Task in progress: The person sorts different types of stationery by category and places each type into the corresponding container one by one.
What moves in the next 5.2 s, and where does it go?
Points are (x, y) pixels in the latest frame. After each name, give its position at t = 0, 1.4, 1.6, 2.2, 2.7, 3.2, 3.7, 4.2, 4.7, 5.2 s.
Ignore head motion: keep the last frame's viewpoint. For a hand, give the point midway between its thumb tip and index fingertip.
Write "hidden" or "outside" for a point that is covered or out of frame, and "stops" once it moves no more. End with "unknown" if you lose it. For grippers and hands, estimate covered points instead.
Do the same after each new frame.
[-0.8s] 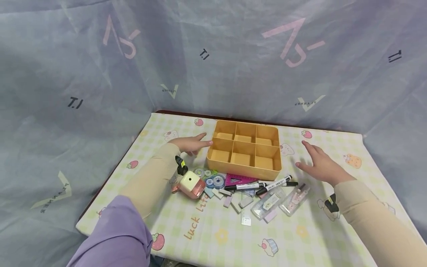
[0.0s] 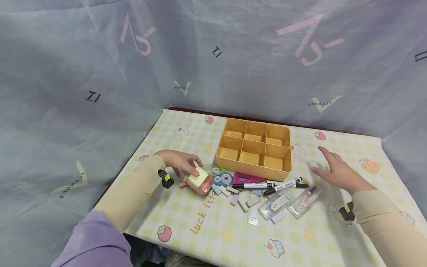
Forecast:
pink and cream pencil sharpener: (199, 181) (198, 171) (201, 161) (217, 143) (228, 141) (232, 148) (232, 151) stops
left hand: (201, 171) (200, 167) (203, 158) (218, 140) (230, 142) (233, 149) (233, 153) (235, 155) (239, 155) (240, 153)
right hand: (316, 157) (288, 158) stops

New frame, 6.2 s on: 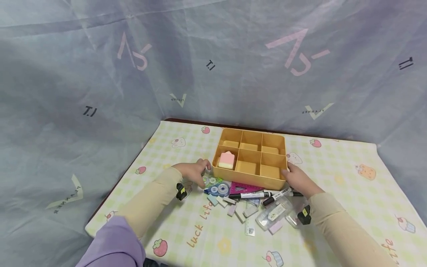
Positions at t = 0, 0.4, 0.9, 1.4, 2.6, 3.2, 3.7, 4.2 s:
green correction tape: (211, 180) (211, 180) (201, 176) (200, 146) (237, 140) (237, 142) (236, 147) (233, 147)
left hand: (207, 179) (208, 183) (197, 177) (198, 149) (235, 142) (233, 147) (239, 144) (241, 138)

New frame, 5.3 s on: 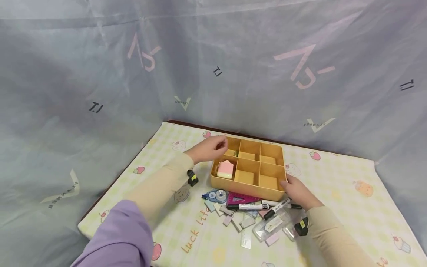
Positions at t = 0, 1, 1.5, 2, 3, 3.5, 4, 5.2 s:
blue correction tape: (216, 196) (217, 195) (208, 191) (204, 175) (216, 136) (227, 137) (234, 145) (235, 151)
left hand: (226, 150) (213, 198) (205, 194) (202, 178) (218, 132) (230, 135) (236, 146) (235, 152)

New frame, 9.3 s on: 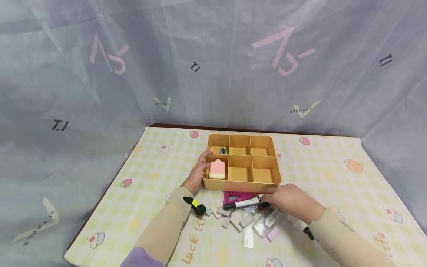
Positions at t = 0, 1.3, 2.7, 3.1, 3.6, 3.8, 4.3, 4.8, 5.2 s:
white marker with black cap: (269, 202) (269, 142) (268, 144) stops
white marker with black cap: (242, 203) (242, 203) (242, 203) (242, 203) (242, 203) (242, 203) (241, 205) (246, 188) (263, 144)
right hand: (269, 205) (271, 133) (272, 138) (284, 151) (287, 198) (274, 204) (240, 209) (243, 187) (261, 134)

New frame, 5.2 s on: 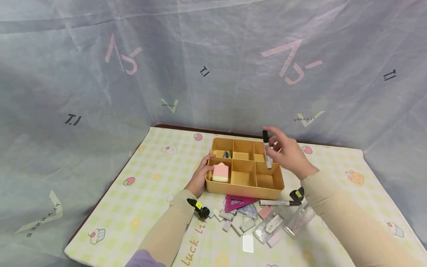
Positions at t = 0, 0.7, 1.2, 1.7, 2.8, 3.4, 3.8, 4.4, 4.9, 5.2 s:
slim white marker with black cap: (280, 202) (280, 202) (280, 202) (280, 202) (280, 202) (280, 202) (283, 191) (282, 159) (275, 144) (271, 147)
right hand: (265, 139) (271, 140) (268, 144) (270, 144) (291, 198) (291, 204) (295, 193) (288, 153) (282, 136) (278, 141)

